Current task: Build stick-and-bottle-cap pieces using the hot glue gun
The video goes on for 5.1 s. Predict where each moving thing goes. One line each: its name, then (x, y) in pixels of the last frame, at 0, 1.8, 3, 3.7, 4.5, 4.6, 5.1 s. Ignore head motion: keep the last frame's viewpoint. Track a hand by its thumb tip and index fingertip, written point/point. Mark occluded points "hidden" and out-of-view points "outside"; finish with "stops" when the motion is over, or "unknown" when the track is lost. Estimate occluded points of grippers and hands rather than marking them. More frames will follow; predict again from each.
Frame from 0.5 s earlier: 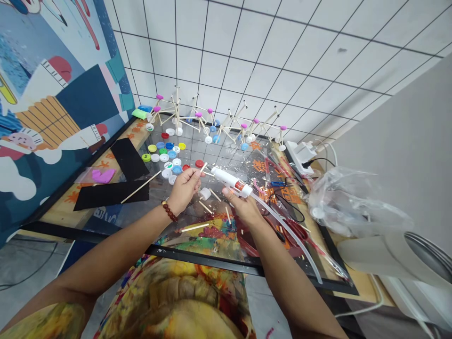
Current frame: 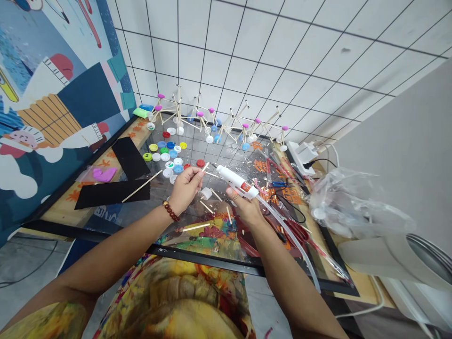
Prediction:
white hot glue gun: (236, 182) (271, 167) (272, 171) stops
short wooden stick: (204, 169) (165, 143) (243, 169) (234, 174) (221, 182) (222, 181) (214, 187)
white bottle cap: hidden (172, 201) (172, 201) (172, 201) (186, 172) (192, 171) (201, 185)
left hand: (206, 173)/(204, 177) (170, 147)/(169, 151) (208, 182)/(201, 177) (155, 164)/(150, 166) (186, 178)/(190, 168) (192, 177)/(197, 167) (205, 189)/(206, 179)
right hand: (226, 189)/(226, 190) (260, 171)/(264, 169) (246, 177)/(240, 176) (240, 182)/(236, 181) (234, 188)/(228, 184) (235, 188)/(229, 183) (230, 192)/(219, 187)

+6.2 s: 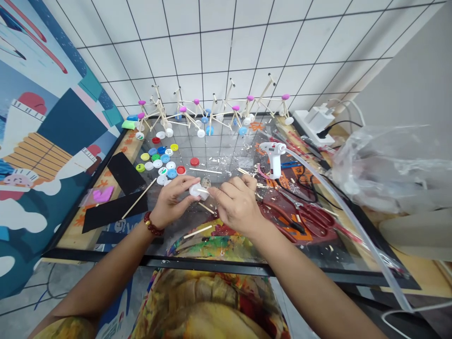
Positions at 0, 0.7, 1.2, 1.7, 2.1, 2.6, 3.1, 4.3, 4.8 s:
short wooden stick: (205, 191) (206, 193) (208, 190) (207, 191) (207, 191) (207, 190) (199, 178) (194, 174) (190, 172)
white bottle cap: (196, 190) (198, 192) (196, 191) (195, 193) (195, 192) (195, 192) (182, 182) (178, 179) (174, 176)
left hand: (199, 196)/(204, 181) (201, 199)/(207, 182) (201, 198)/(198, 185) (200, 198)/(198, 187) (199, 198)/(198, 187) (199, 197)/(197, 186) (185, 189)/(183, 174) (181, 182)/(178, 174) (172, 179)/(170, 171)
right hand: (218, 195)/(209, 192) (216, 195)/(211, 193) (218, 191)/(211, 190) (225, 193)/(211, 192) (225, 193)/(211, 192) (222, 192)/(210, 191) (216, 189)/(220, 163) (218, 192)/(221, 165) (219, 194)/(222, 168)

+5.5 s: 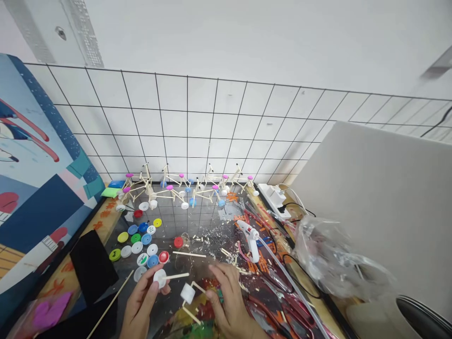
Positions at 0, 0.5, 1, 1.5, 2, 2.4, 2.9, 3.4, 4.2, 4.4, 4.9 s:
short wooden stick: (177, 276) (174, 275) (172, 275) (174, 273) (172, 274) (178, 275) (182, 281) (183, 284) (192, 297) (194, 298) (197, 300)
white bottle cap: (160, 279) (158, 278) (157, 276) (156, 276) (155, 277) (159, 277) (162, 281) (164, 282) (172, 292) (174, 294) (180, 299)
left hand: (156, 283)/(159, 266) (155, 282)/(157, 266) (153, 281)/(155, 264) (153, 279)/(156, 263) (152, 280)/(154, 263) (157, 283)/(159, 266) (160, 286)/(162, 267) (161, 287)/(165, 271) (169, 300)/(174, 280) (172, 301)/(175, 281) (179, 310)/(184, 286)
right hand: (214, 292)/(210, 270) (205, 323)/(202, 309) (205, 318)/(202, 309) (206, 318)/(202, 311) (206, 317)/(201, 312) (206, 310)/(201, 307) (207, 307)/(201, 300) (208, 307)/(201, 299) (209, 305)/(204, 282) (208, 303)/(201, 284) (203, 303)/(198, 288)

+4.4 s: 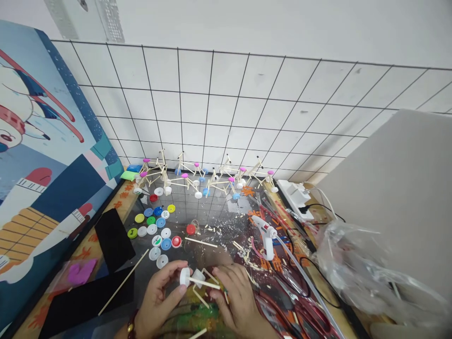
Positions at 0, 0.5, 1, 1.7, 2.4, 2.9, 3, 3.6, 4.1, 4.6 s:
short wooden stick: (205, 283) (208, 286) (205, 287) (204, 287) (202, 287) (201, 284) (202, 285) (202, 288) (189, 321) (181, 326)
white bottle cap: (185, 277) (191, 282) (194, 289) (195, 298) (191, 290) (188, 282) (188, 283) (184, 282) (171, 318) (167, 330)
left hand: (183, 283)/(187, 265) (190, 292)/(195, 272) (198, 300)/(201, 277) (201, 308)/(201, 285) (192, 299)/(195, 278) (191, 291)/(193, 268) (190, 291)/(193, 268) (185, 287)/(188, 266) (172, 324)/(178, 301) (175, 331)/(177, 312)
right hand: (218, 291)/(212, 272) (213, 290)/(209, 275) (220, 286)/(207, 281) (218, 286)/(208, 287) (210, 289)/(207, 277) (218, 283)/(210, 278) (220, 283)/(211, 280) (215, 289)/(213, 274) (218, 292)/(212, 285) (193, 334)/(191, 320)

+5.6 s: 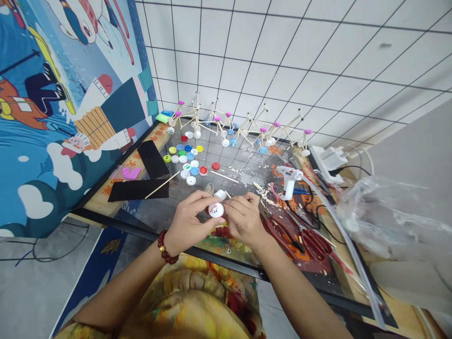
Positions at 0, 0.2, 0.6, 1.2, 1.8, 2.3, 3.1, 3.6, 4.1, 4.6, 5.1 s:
short wooden stick: hidden hidden (218, 195) (210, 212) stops
white bottle cap: (216, 210) (217, 210) (202, 195) (198, 206) (201, 201) stops
white bottle cap: (194, 164) (194, 164) (194, 164) (194, 164) (194, 164) (194, 164) (194, 164) (194, 164) (194, 161) (198, 153) (196, 153)
left hand: (220, 218)/(223, 203) (221, 218)/(223, 204) (209, 205)/(205, 190) (199, 213)/(204, 200) (184, 188)/(184, 187) (182, 169)/(185, 166) (186, 168)/(191, 164) (182, 161)/(188, 156) (192, 164)/(192, 167) (194, 153)/(196, 156) (191, 153)/(199, 151)
right hand: (229, 211)/(220, 210) (229, 212)/(219, 209) (225, 204)/(226, 194) (218, 215)/(221, 213) (258, 186)/(259, 189) (248, 190)/(247, 177) (251, 191)/(245, 187) (247, 194)/(240, 190) (246, 196)/(239, 191) (247, 194)/(239, 190) (255, 191)/(248, 187)

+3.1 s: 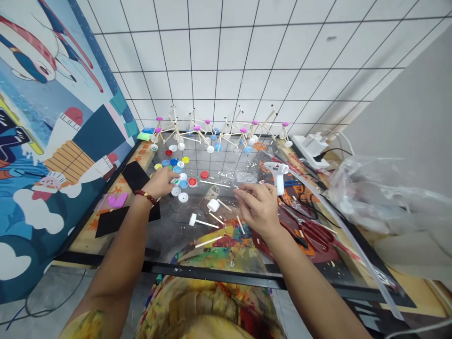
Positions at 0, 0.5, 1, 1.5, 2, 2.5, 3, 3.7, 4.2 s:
white hot glue gun: (278, 172) (278, 172) (278, 172) (278, 172) (278, 172) (278, 172) (278, 172) (287, 178) (290, 170)
white bottle cap: (183, 176) (183, 176) (181, 175) (182, 167) (180, 168) (170, 168) (168, 168) (181, 171) (187, 174)
left hand: (174, 184)/(179, 178) (168, 178)/(174, 171) (180, 178)/(181, 181) (178, 169)/(182, 171) (175, 169)/(183, 166) (169, 165)/(172, 164) (162, 157)/(173, 166) (185, 167)/(184, 166) (195, 181)/(192, 166)
right hand: (241, 197)/(234, 194) (238, 201)/(230, 198) (238, 202)/(229, 199) (238, 201)/(229, 198) (245, 196)/(237, 194) (234, 197)/(233, 198) (263, 182)/(261, 188) (296, 178)/(302, 189) (288, 177)/(287, 181)

